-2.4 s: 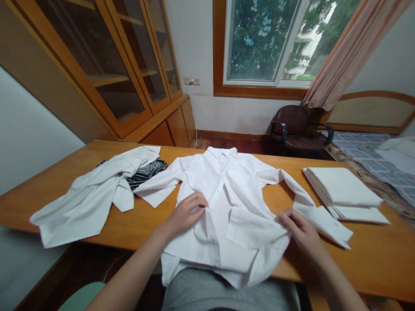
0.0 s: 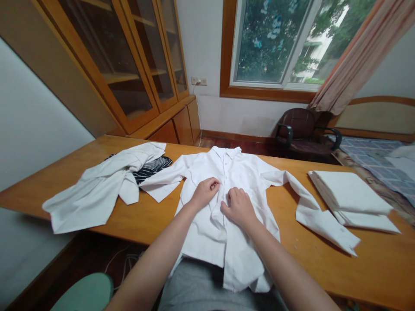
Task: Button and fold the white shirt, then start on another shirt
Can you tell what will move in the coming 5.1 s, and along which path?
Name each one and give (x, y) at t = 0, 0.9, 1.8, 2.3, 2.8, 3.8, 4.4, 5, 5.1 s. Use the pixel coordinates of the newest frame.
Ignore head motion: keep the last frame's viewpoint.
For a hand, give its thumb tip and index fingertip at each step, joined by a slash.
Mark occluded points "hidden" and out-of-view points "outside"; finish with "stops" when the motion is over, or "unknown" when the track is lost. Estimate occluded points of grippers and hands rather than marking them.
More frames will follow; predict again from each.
left hand: (218, 185)/(220, 186) (220, 198)/(223, 198) (220, 196)/(220, 199) (222, 196)/(222, 198) (226, 195)/(228, 197) stops
right hand: (225, 202)/(229, 200) (232, 199)/(229, 198) (228, 198)/(231, 198) (231, 197)/(231, 199) (234, 192)/(232, 193) (228, 204)/(231, 198) (231, 196)/(230, 197) stops

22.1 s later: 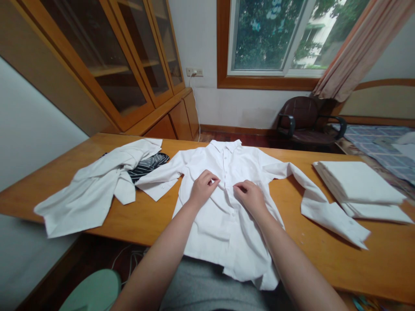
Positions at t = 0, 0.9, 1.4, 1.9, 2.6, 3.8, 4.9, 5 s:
left hand: (218, 180)/(218, 182) (219, 179)/(222, 171) (219, 171)/(221, 165) (218, 173)/(222, 167) (217, 213)/(219, 206) (214, 212)/(213, 215) (215, 199)/(218, 200) (213, 197)/(216, 198)
right hand: (237, 188)/(234, 189) (234, 184)/(232, 174) (233, 175)/(233, 166) (234, 174)/(233, 166) (234, 201)/(233, 200) (240, 251)/(240, 250) (230, 204)/(221, 201) (229, 204)/(221, 202)

